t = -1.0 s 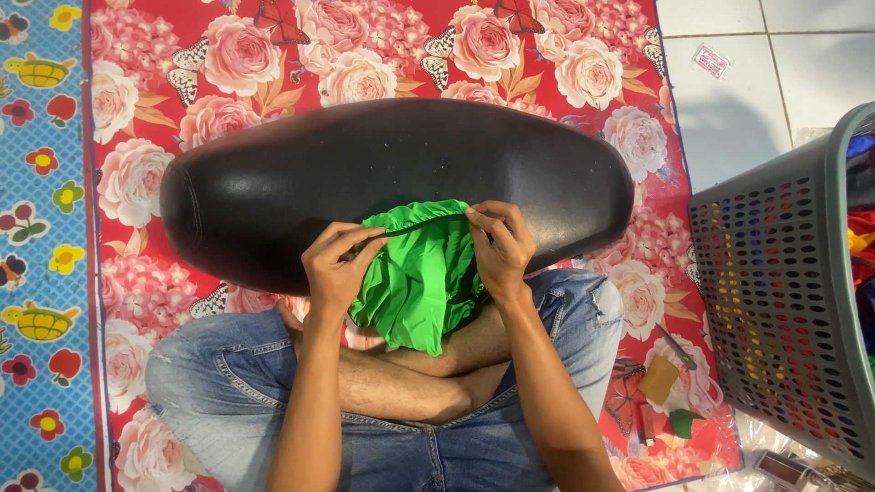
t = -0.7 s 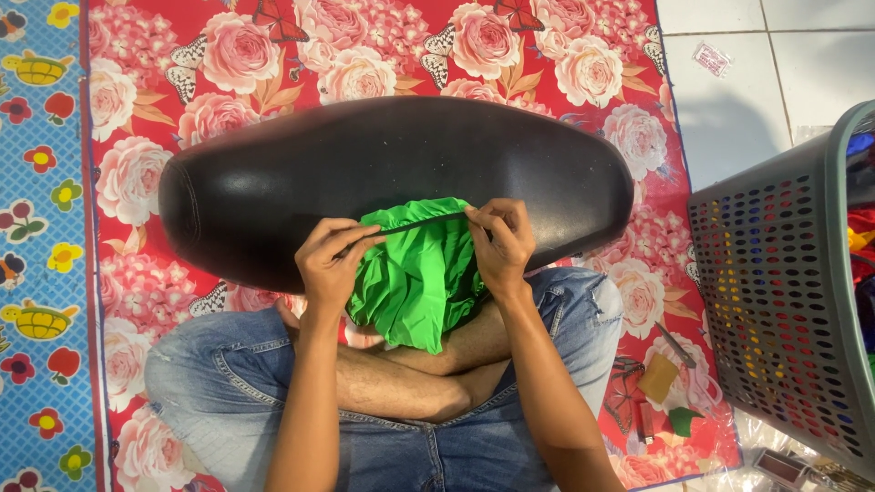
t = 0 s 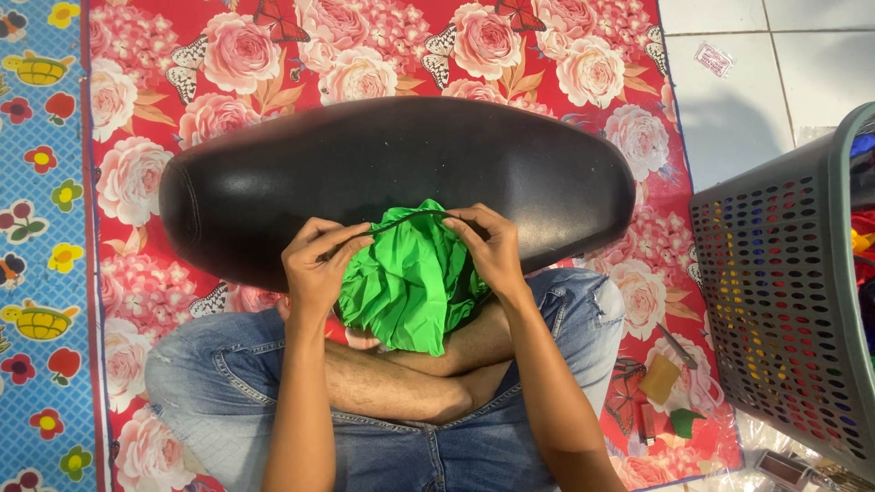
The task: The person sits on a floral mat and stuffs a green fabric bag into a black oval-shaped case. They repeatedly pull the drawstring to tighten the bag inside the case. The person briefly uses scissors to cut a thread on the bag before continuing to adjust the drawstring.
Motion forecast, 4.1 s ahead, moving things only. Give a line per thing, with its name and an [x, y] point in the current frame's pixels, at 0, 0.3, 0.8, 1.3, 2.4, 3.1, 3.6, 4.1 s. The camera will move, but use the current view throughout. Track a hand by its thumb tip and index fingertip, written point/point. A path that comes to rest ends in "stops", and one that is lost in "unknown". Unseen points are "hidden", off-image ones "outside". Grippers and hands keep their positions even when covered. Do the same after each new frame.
left hand: [369, 231]/[365, 220] [370, 230]/[364, 222] [356, 225]/[354, 230] [355, 226]/[355, 233] [352, 234]/[347, 238] [376, 248]/[384, 243] [343, 236]/[357, 237] [396, 242]/[386, 225]
right hand: [445, 218]/[445, 212] [446, 217]/[445, 212] [447, 223]/[446, 210] [462, 217]/[458, 220] [453, 233]/[450, 227] [455, 239]/[449, 226] [456, 221]/[452, 221] [451, 223]/[450, 230]

